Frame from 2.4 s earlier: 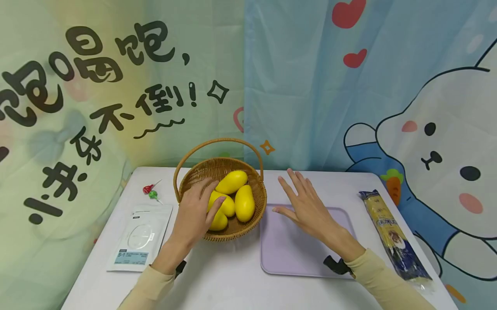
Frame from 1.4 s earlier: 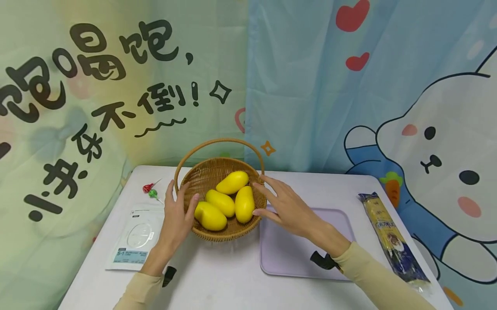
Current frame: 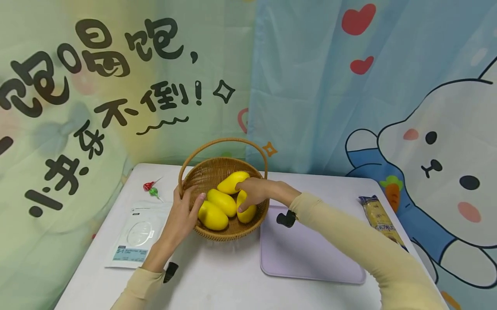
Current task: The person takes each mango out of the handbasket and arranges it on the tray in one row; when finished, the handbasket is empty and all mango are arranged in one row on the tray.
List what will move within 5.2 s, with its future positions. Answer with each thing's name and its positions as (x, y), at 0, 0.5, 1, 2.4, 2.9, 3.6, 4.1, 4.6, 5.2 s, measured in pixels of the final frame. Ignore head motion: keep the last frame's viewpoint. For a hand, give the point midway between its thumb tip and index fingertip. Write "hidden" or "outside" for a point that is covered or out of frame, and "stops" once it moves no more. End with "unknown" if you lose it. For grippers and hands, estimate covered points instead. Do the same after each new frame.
yellow mango: (246, 207) (247, 207) (246, 207) (246, 195) (277, 200) (279, 224) (276, 230) stops
right hand: (243, 198) (241, 203) (244, 209) (245, 193) (276, 201) (279, 224) (276, 230) (277, 227) (272, 203)

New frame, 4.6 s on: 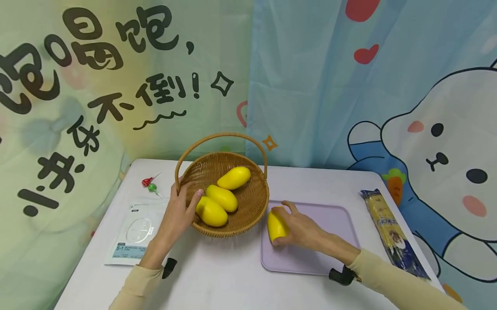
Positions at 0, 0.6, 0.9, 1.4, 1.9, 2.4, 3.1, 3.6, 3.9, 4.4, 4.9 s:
yellow mango: (235, 178) (235, 178) (235, 178) (235, 178) (230, 182) (232, 183) (232, 184) (232, 181) (229, 180) (249, 178) (299, 179)
right hand: (278, 222) (273, 199) (255, 191) (235, 178) (234, 177) (238, 182) (237, 185) (235, 183) (233, 182) (253, 181) (301, 180)

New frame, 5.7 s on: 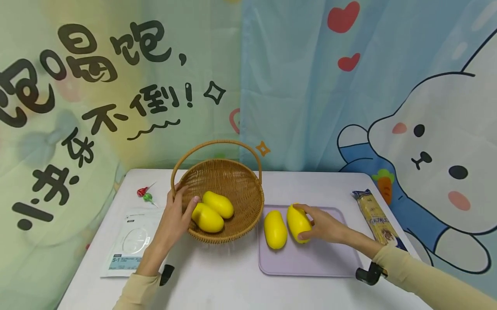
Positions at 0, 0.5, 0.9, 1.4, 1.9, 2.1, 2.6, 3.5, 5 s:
yellow mango: (218, 204) (218, 204) (218, 204) (218, 204) (218, 204) (218, 204) (218, 204) (218, 204) (218, 194)
right hand: (300, 218) (296, 219) (297, 218) (299, 220) (303, 210) (302, 196) (272, 182) (219, 195) (219, 193)

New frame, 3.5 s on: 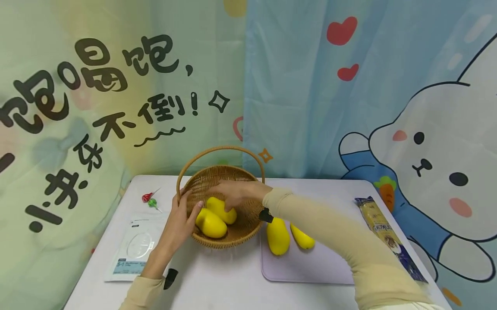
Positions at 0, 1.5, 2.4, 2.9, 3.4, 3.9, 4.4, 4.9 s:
yellow mango: (221, 209) (221, 199) (289, 170) (325, 196) (326, 225) (324, 229) stops
right hand: (222, 201) (222, 199) (292, 174) (326, 197) (325, 220) (323, 225) (322, 226) (324, 210)

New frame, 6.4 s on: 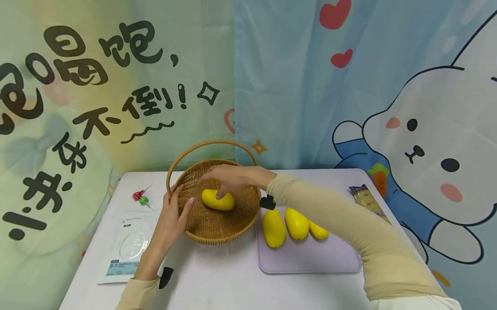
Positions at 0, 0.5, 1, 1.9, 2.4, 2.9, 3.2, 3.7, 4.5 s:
yellow mango: (217, 200) (215, 199) (214, 201) (216, 198) (224, 199) (279, 180) (314, 179) (341, 203) (338, 219)
right hand: (214, 190) (216, 201) (217, 204) (218, 197) (228, 189) (279, 177) (314, 177) (340, 198) (336, 214)

